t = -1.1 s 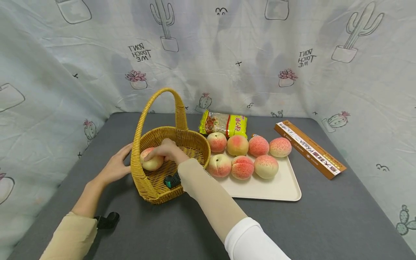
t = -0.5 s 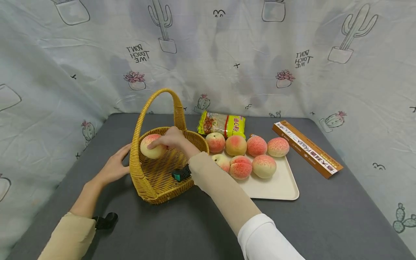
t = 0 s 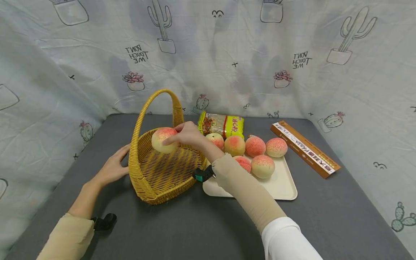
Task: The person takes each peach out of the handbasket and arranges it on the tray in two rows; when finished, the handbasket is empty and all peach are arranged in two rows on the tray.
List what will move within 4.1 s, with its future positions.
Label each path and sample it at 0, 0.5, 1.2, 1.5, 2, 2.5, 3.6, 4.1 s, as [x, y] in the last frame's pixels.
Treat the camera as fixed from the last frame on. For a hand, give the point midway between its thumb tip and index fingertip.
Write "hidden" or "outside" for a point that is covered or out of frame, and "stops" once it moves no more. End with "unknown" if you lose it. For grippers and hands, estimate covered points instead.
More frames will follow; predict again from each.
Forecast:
pink and pale yellow peach: [165, 140] [185, 142] [224, 150] [238, 152] [266, 154] [284, 158] [286, 168] [285, 169]
right hand: [163, 139] [186, 138] [227, 147] [241, 151] [271, 151] [289, 157] [288, 167] [287, 168]

